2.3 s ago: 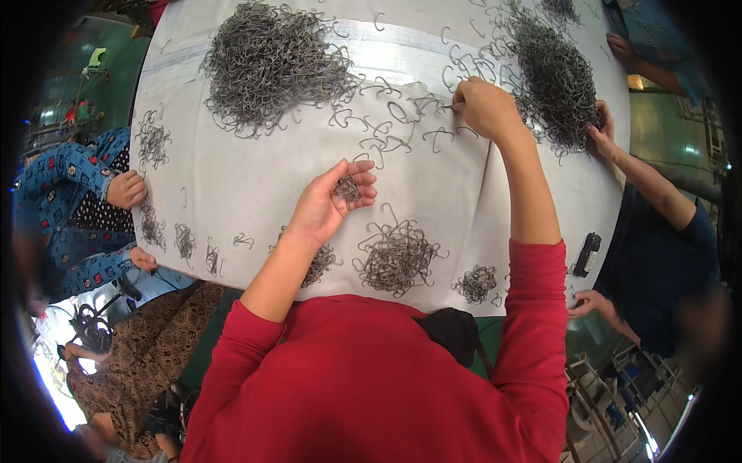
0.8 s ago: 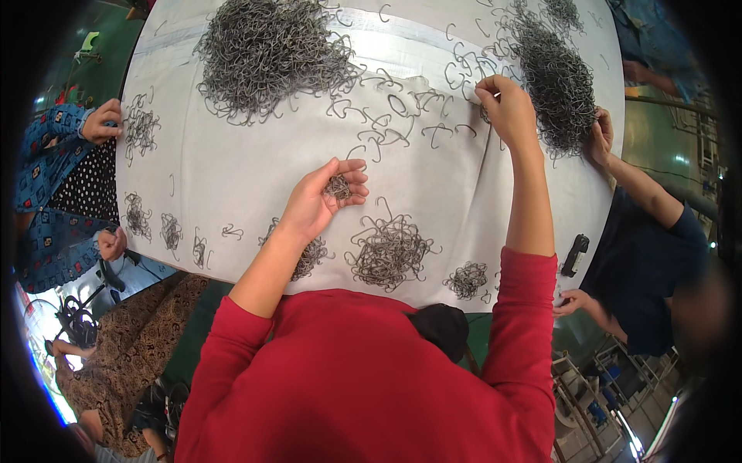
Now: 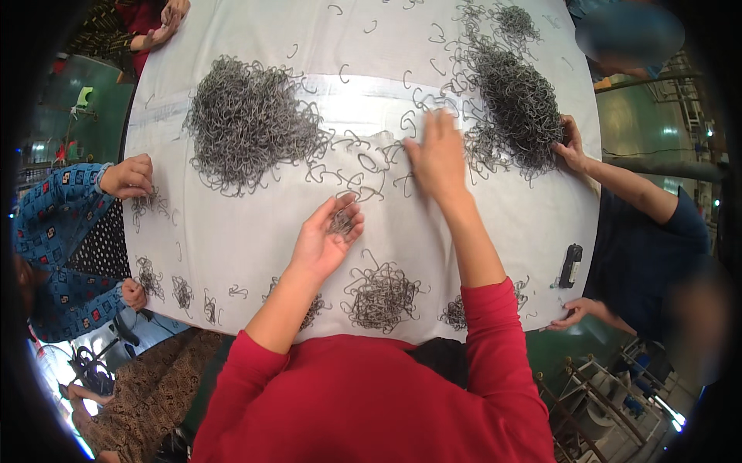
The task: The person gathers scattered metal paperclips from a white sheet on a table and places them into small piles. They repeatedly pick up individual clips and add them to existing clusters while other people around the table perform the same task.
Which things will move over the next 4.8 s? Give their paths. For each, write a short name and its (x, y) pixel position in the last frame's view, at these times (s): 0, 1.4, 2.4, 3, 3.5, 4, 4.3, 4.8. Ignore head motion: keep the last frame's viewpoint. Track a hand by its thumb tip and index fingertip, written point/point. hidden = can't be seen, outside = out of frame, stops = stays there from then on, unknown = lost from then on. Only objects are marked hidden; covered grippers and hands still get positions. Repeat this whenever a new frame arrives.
small bunch of metal clips: (341, 221) (316, 222) (266, 236) (271, 234) (364, 213) (265, 237) (289, 237) (321, 224)
left hand: (328, 199)/(350, 197) (305, 195)/(325, 199) (254, 211)/(266, 219) (260, 209)/(274, 217) (352, 180)/(381, 190) (256, 209)/(265, 221) (281, 204)/(293, 213) (310, 192)/(334, 194)
right hand: (401, 146)/(418, 115) (379, 115)/(386, 118) (404, 132)/(409, 114) (475, 116)/(480, 117) (434, 159)/(432, 166) (388, 195)/(394, 166) (397, 105)/(406, 104) (398, 109)/(406, 103)

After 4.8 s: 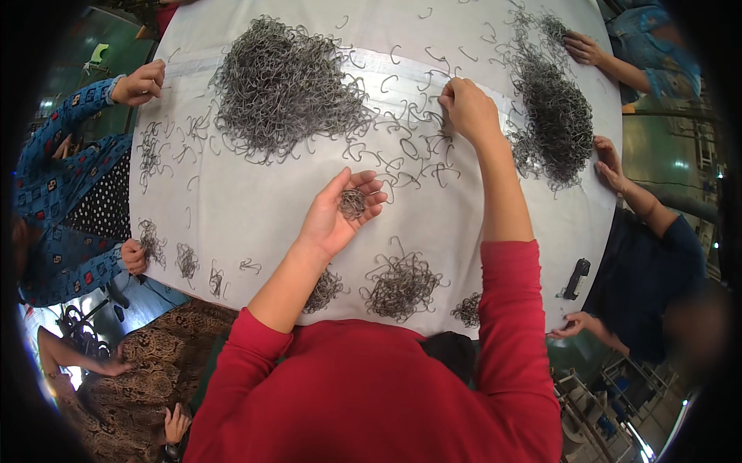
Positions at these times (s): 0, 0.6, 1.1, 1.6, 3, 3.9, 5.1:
small bunch of metal clips: (352, 204) (337, 202) (313, 207) (377, 210) (250, 216) (254, 220) (259, 211)
left hand: (346, 169)/(370, 175) (329, 172)/(344, 182) (305, 178)/(320, 186) (370, 177)/(396, 185) (243, 187)/(246, 207) (244, 190)/(251, 210) (254, 180)/(257, 201)
right hand: (443, 100)/(451, 95) (423, 192)/(435, 168) (441, 121)/(448, 120) (453, 162)/(460, 156) (411, 220)/(440, 175) (376, 146)/(414, 99) (376, 163)/(410, 117)

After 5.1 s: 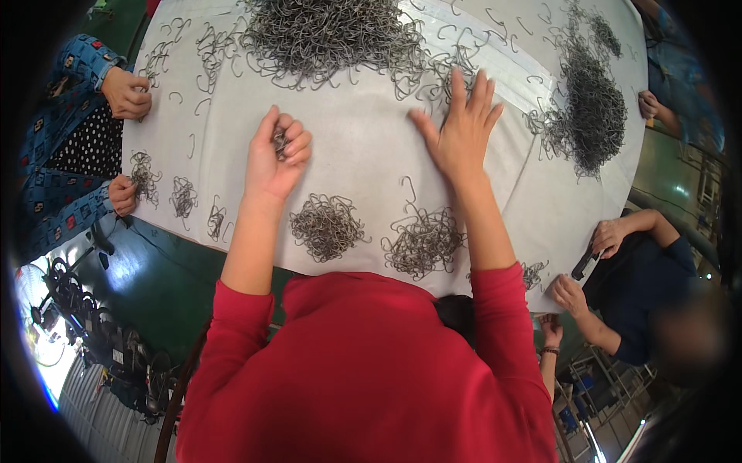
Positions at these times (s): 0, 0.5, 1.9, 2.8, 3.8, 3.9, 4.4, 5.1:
left hand: (278, 107)/(279, 130) (265, 110)/(275, 130) (260, 107)/(271, 126) unknown
right hand: (417, 109)/(462, 70) (361, 4)/outside (542, 105)/(559, 95) (500, 109)/(519, 88) (513, 92)/(514, 85) (512, 80)/(515, 75) (459, 214)/(459, 207) (540, 93)/(539, 85)

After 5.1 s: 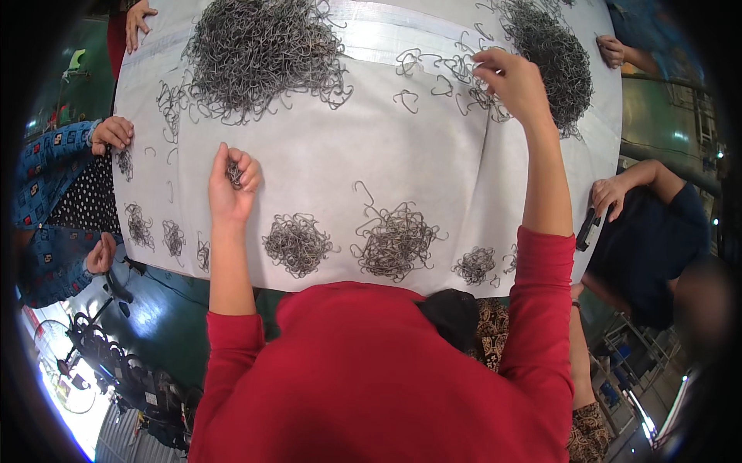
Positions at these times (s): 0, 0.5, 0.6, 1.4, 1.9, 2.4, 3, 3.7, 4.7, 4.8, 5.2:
small bunch of metal clips: (234, 174) (233, 172) (232, 172) (231, 173) (231, 171) (233, 172) (234, 175) (233, 176) (233, 178) (236, 176) (358, 152)
left hand: (222, 144)/(232, 160) (220, 144)/(232, 160) (220, 143)/(232, 159) (220, 144)/(230, 160) (221, 143)/(231, 159) (221, 143)/(230, 158) (221, 145)/(231, 162) (221, 146)/(231, 163) (222, 148)/(231, 166) (228, 145)/(235, 165) (346, 118)/(370, 124)
right hand: (483, 62)/(481, 54) (482, 120)/(482, 103) (482, 125)/(485, 107) (398, 170)/(409, 130) (414, 190)/(412, 169) (485, 134)/(478, 119) (375, 144)/(382, 112) (424, 114)/(430, 95) (448, 66)/(455, 59) (450, 62)/(458, 60) (403, 117)/(410, 100)

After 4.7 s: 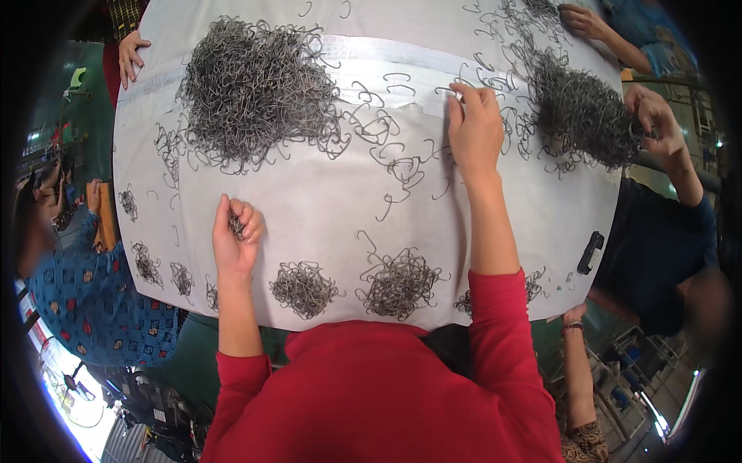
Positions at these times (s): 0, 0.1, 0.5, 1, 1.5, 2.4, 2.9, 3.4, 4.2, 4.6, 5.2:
small bunch of metal clips: (236, 226) (240, 224) (358, 199) (323, 194) (325, 194) (377, 209) (310, 196) (313, 195) (317, 190) (361, 208) (316, 201)
left hand: (224, 196)/(234, 215) (229, 194)/(238, 214) (344, 165)/(369, 170) (310, 163)/(333, 168) (310, 164)/(341, 162) (368, 174)/(396, 181) (297, 168)/(320, 171) (299, 166)/(324, 171) (308, 167)/(333, 170) (347, 176)/(377, 178) (300, 171)/(324, 174)
right hand: (447, 102)/(453, 94) (448, 97)/(457, 93) (402, 166)/(408, 147) (430, 151)/(445, 120) (478, 157)/(477, 144) (430, 177)/(439, 155) (452, 104)/(484, 83) (407, 174)/(417, 137) (508, 112)/(510, 109) (401, 183)/(401, 169) (502, 130)/(506, 122)

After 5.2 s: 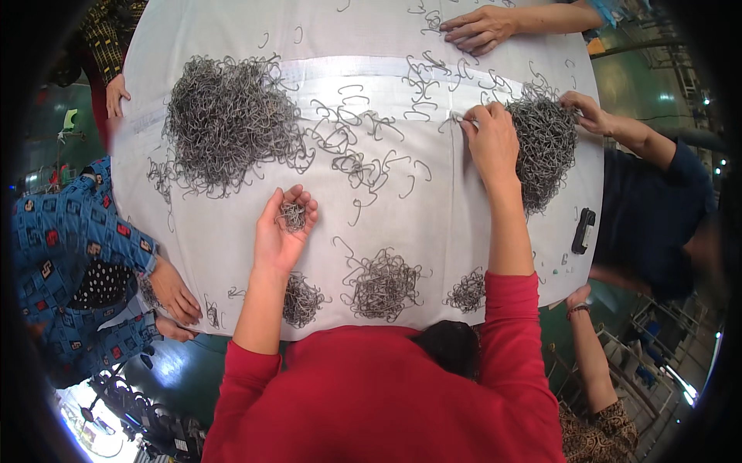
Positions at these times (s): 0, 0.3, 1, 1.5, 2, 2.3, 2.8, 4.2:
left hand: (276, 190)/(298, 189) (277, 190)/(300, 191) (276, 192)/(301, 192) (287, 185)/(313, 184) (290, 182)/(311, 181) (281, 184)/(302, 183) (265, 184)/(285, 181) (267, 183)/(289, 180)
right hand: (464, 121)/(467, 112) (439, 95)/(446, 80) (457, 77)/(457, 65) (448, 68)/(454, 69) (446, 78)/(452, 63) (483, 74)/(488, 54) (426, 104)/(437, 75) (484, 124)/(487, 114)

